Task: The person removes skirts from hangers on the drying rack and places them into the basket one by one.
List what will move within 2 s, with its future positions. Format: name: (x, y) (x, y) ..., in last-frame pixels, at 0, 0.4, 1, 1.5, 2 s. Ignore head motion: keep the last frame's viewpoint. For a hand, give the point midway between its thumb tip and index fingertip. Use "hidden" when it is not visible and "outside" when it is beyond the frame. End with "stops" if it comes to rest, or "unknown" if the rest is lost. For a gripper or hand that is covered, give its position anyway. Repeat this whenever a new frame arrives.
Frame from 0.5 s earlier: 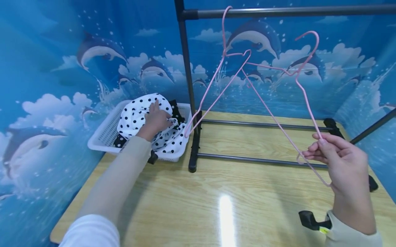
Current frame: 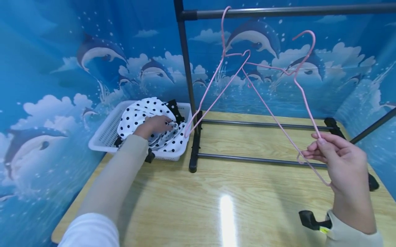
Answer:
pink wire hanger: (288, 102) (289, 102) (289, 102) (284, 96) (269, 86)
left hand: (171, 125) (174, 132) (175, 134) (178, 131) (179, 118)
right hand: (316, 134) (315, 135) (315, 134) (306, 130) (287, 123)

